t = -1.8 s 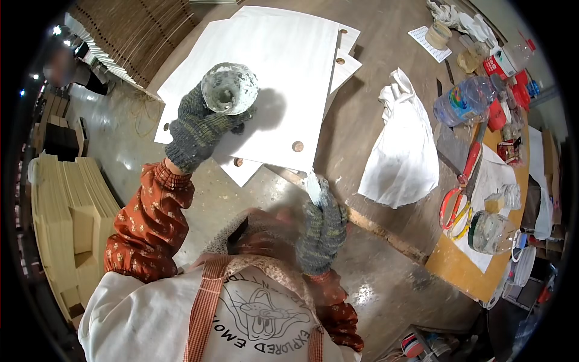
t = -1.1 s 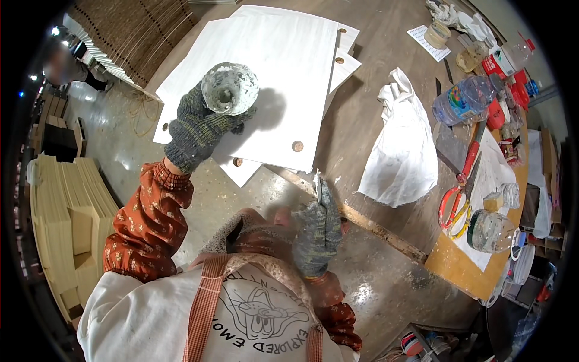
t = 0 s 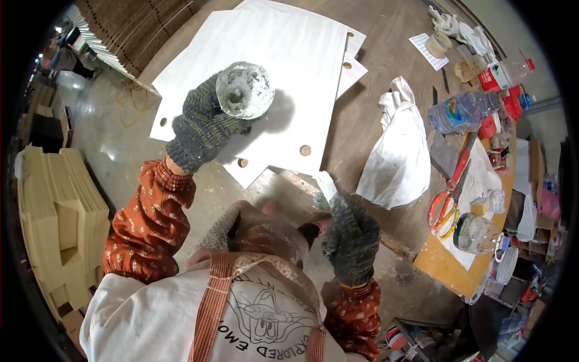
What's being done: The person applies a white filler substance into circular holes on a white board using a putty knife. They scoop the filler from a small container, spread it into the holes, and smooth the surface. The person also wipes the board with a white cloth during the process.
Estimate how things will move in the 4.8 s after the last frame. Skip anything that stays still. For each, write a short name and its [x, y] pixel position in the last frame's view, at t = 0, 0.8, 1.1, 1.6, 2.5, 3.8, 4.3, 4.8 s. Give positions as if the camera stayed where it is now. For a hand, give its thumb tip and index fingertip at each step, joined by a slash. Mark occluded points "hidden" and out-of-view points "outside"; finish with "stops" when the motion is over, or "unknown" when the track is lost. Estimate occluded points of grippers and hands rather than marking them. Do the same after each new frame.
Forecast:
small putty knife blade: [326, 186] [318, 183] [316, 183] [319, 187] [313, 184] [324, 187] [330, 183] [332, 181]
right hand: [334, 220]/[339, 199] [320, 202]/[306, 199] [311, 207]/[305, 195] [315, 201]/[299, 193] [314, 203]/[303, 206] [322, 208]/[324, 200] [334, 221]/[340, 202] [355, 195]/[342, 204]

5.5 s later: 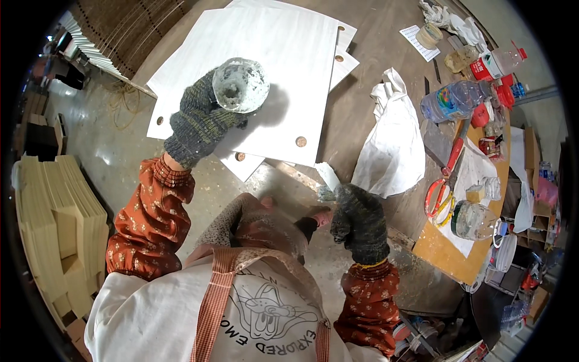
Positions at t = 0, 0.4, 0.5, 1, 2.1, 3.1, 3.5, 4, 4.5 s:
small putty knife blade: [327, 176] [313, 179] [309, 178] [304, 177] [306, 169] [320, 177] [313, 177] [322, 175] [328, 170]
right hand: [344, 195]/[335, 191] [321, 196]/[306, 191] [318, 194]/[302, 190] [318, 197]/[298, 195] [299, 189]/[286, 186] [303, 206]/[311, 188] [308, 204]/[311, 189] [327, 208]/[328, 190] [330, 202]/[336, 185]

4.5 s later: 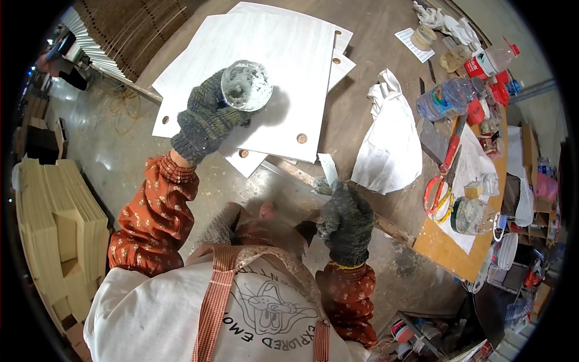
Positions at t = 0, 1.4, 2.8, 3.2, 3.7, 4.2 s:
small clear plastic cup of white filler: [246, 86] [281, 157] [296, 168] [333, 197] [319, 186] [342, 189]
small putty knife blade: [328, 168] [303, 183] [364, 227] [368, 219] [367, 215] [372, 202]
left hand: [254, 108]/[246, 79] [282, 158]/[281, 135] [339, 206]/[331, 177] [342, 207]/[336, 180] [328, 203]/[321, 162] [340, 198]/[342, 172]
right hand: [331, 199]/[336, 183] [329, 207]/[319, 203] [392, 260]/[394, 238] [382, 257]/[382, 240] [380, 250]/[378, 228] [378, 237]/[376, 223]

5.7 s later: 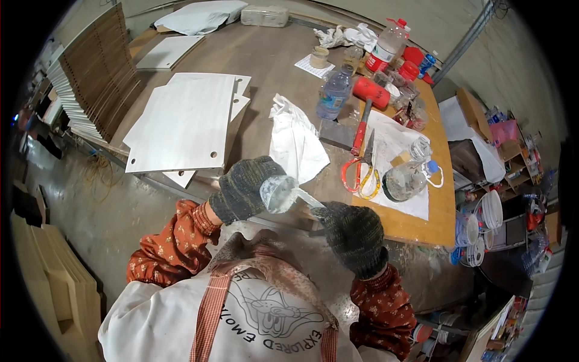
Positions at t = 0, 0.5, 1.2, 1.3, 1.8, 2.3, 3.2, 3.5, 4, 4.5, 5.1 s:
small clear plastic cup of white filler: [279, 194] [245, 189] [216, 203] [186, 191] [143, 137] [168, 130] [166, 131] [165, 133] stops
small putty knife blade: [308, 199] [268, 200] [238, 219] [248, 212] [248, 177] [234, 174] [239, 182] [243, 183] [238, 182] [247, 182] [245, 190]
left hand: [283, 194]/[281, 179] [247, 188]/[243, 167] [221, 205]/[218, 193] [207, 199]/[202, 192] [161, 149]/[162, 141] [178, 142]/[178, 130] [173, 142]/[174, 133] [166, 144]/[171, 133] [174, 147]/[173, 130] [170, 147]/[173, 136] [172, 151]/[168, 131]
right hand: [324, 229]/[323, 210] [282, 224]/[283, 212] [263, 231]/[261, 216] [271, 219]/[271, 203] [252, 197]/[257, 188] [244, 191]/[241, 173] [247, 199]/[247, 186] [248, 201]/[250, 193] [247, 203]/[249, 191] [252, 196]/[252, 193] [246, 208]/[246, 198]

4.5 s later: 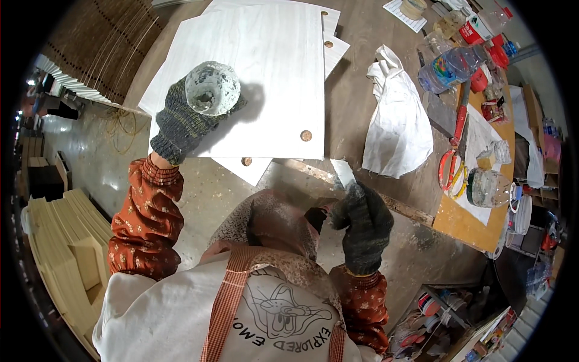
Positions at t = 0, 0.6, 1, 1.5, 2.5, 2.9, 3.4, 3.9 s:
small putty knife blade: [344, 173] [327, 170] [328, 173] [331, 168] [332, 173] [335, 168] [321, 176] [325, 173]
left hand: [213, 105]/[216, 87] [217, 111]/[208, 81] [206, 102]/[205, 87] [213, 111]/[201, 82] [225, 105]/[217, 86] [220, 111]/[206, 83] [221, 111]/[202, 83] [220, 110]/[201, 80]
right hand: [354, 197]/[348, 187] [328, 194]/[327, 180] [324, 202]/[329, 185] [342, 192]/[339, 176] [347, 195]/[350, 178] [342, 201]/[344, 185] [315, 214]/[323, 196] [316, 212]/[324, 197]

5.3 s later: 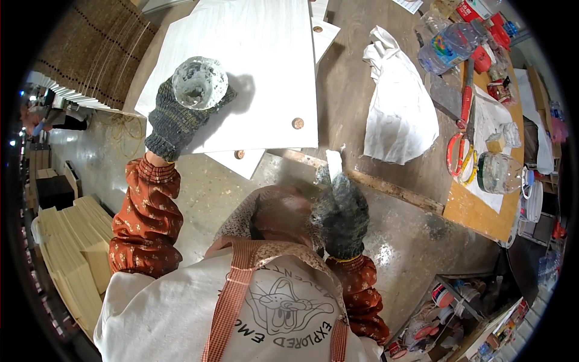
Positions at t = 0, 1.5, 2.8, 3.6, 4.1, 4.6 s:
small clear plastic cup of white filler: [200, 83] [194, 85] [191, 85] [300, 46] [324, 84] [316, 90]
small putty knife blade: [334, 165] [322, 162] [308, 156] [304, 147] [315, 158] [317, 165]
left hand: [213, 104]/[203, 82] [204, 98]/[203, 83] [197, 99]/[196, 82] [303, 66]/[307, 41] [311, 95]/[336, 60] [303, 101]/[331, 62]
right hand: [329, 194]/[335, 179] [314, 203]/[319, 185] [317, 177]/[316, 152] [274, 171]/[281, 144] [304, 185]/[294, 158] [296, 198]/[308, 178]

